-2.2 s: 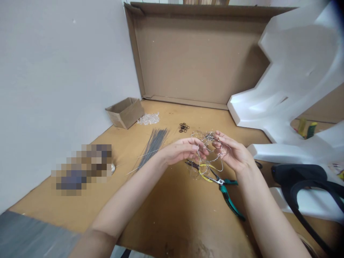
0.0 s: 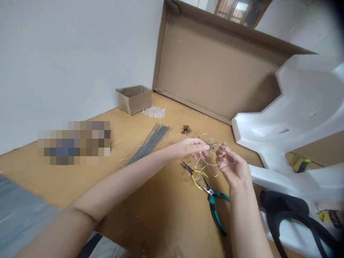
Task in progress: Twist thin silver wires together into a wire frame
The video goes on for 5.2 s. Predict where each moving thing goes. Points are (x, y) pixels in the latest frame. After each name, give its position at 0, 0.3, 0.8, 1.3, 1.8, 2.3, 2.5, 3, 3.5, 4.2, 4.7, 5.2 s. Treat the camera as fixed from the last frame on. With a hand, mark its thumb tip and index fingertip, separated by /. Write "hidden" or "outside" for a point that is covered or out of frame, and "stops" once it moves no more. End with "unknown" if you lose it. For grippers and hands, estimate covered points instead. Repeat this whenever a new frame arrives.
silver wire frame: (210, 158) (204, 161) (194, 169) (193, 171) (194, 179) (182, 184) stops
black-handled scissors: (246, 186) (246, 186) (246, 186) (246, 186) (246, 186) (246, 186) (246, 186) (246, 186) (246, 186) (246, 186) (246, 186) (236, 180)
left hand: (209, 146)/(210, 151) (203, 146)/(202, 148) (194, 157)/(192, 158) (191, 160)/(187, 160) (192, 161)/(191, 163) (190, 168)/(191, 171) (191, 168)/(193, 168) (203, 161)/(203, 161) (204, 153)/(203, 156) (206, 169)/(207, 173) (206, 153)/(205, 160) (202, 158)/(204, 155)
right hand: (226, 149)/(227, 145) (218, 151)/(219, 146) (205, 160)/(209, 162) (202, 160)/(205, 162) (209, 156)/(207, 157) (204, 158)/(204, 162) (205, 158)/(203, 161) (205, 158)/(204, 159) (204, 157)/(204, 159) (210, 154)/(210, 156) (204, 156)/(203, 159) (243, 184)/(240, 183)

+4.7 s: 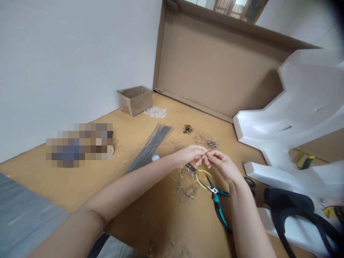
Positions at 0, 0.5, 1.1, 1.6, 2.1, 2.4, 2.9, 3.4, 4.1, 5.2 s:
black-handled scissors: (249, 184) (240, 178) (231, 171) (221, 168) (215, 166) (222, 161) (225, 172) (229, 174) (237, 179) (237, 179)
left hand: (209, 152)/(209, 159) (205, 157)/(207, 154) (200, 154)/(201, 152) (204, 156)/(208, 151) (208, 161)/(212, 160) (202, 145)/(206, 145) (203, 143)/(207, 148) (208, 147)/(207, 149) (196, 169)/(192, 166) (201, 167)/(202, 166)
right hand: (207, 156)/(207, 159) (247, 182)/(244, 181) (238, 181)/(233, 171) (224, 173)/(215, 173) (219, 169)/(208, 168) (215, 165)/(213, 162) (231, 175)/(229, 176) (199, 159)/(198, 161) (209, 163)/(208, 165) (203, 170)/(200, 172)

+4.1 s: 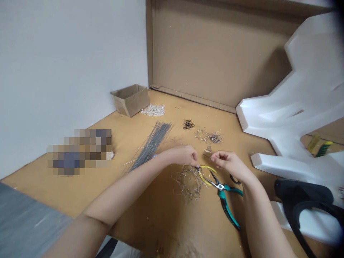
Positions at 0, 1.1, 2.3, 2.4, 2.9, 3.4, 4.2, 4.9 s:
silver wire frame: (189, 182) (192, 180) (199, 182) (198, 182) (194, 178) (192, 175) (196, 173) (199, 176)
left hand: (199, 167)/(194, 163) (204, 164)/(204, 163) (205, 162)/(204, 165) (205, 163)/(203, 165) (201, 159)/(200, 163) (205, 157)/(204, 159) (205, 160)/(203, 165) (204, 161)/(206, 159)
right hand: (212, 160)/(212, 161) (206, 167)/(203, 169) (207, 164)/(211, 166) (207, 164)/(210, 166) (208, 156)/(206, 161) (204, 161)/(204, 162) (207, 159)/(209, 159) (209, 159)/(213, 158)

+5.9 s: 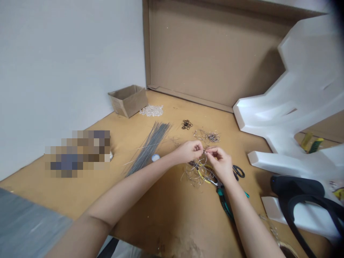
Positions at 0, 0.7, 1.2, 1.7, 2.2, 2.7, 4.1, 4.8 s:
silver wire frame: (197, 171) (198, 165) (198, 175) (197, 173) (197, 171) (196, 171) (200, 173) (192, 162)
left hand: (203, 153)/(203, 154) (195, 153)/(198, 156) (205, 155)/(205, 159) (205, 151)/(206, 154) (207, 158)/(209, 156) (207, 158)/(205, 154) (209, 153)/(205, 156) (204, 147)/(200, 148)
right hand: (205, 153)/(205, 153) (208, 151)/(210, 152) (207, 155)/(207, 152) (209, 159)/(205, 158) (209, 154)/(208, 153) (206, 153)/(206, 152) (208, 156)/(209, 153) (212, 150)/(212, 151)

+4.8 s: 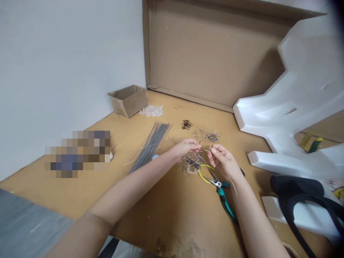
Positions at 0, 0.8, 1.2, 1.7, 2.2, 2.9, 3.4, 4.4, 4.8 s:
silver wire frame: (192, 162) (195, 170) (195, 170) (194, 169) (194, 170) (195, 174) (193, 168) (196, 166) (197, 168)
left hand: (204, 147)/(200, 149) (208, 153)/(208, 153) (207, 153)/(206, 156) (204, 155)/(204, 155) (210, 157)/(208, 156) (207, 162)/(206, 154) (202, 159)/(203, 156) (207, 150)/(205, 152) (207, 153)/(207, 152)
right hand: (212, 150)/(212, 151) (210, 153)/(208, 155) (210, 152)/(209, 154) (208, 158)/(210, 157) (210, 158)/(210, 156) (207, 158)/(210, 157) (209, 153)/(208, 153) stops

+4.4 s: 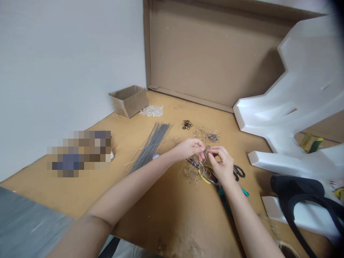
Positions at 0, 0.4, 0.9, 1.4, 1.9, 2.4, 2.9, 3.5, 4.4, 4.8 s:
silver wire frame: (196, 166) (197, 168) (196, 164) (196, 157) (197, 151) (198, 153) (199, 155) (203, 145) (225, 135) (216, 134)
left hand: (207, 150)/(205, 152) (208, 152)/(207, 152) (200, 142)/(199, 144) (198, 140)/(198, 143) (195, 143)/(194, 144) (193, 147)/(189, 147) (197, 146)/(193, 150) (207, 155)/(202, 157) (214, 145)/(214, 148) (202, 131)/(203, 135)
right hand: (210, 153)/(207, 153) (210, 153)/(208, 153) (207, 154)/(207, 156) (209, 153)/(207, 149) (208, 154)/(207, 151) (208, 156)/(208, 154) (203, 161)/(203, 162) (213, 150)/(211, 155) (236, 158)/(231, 160) (226, 156)/(219, 155)

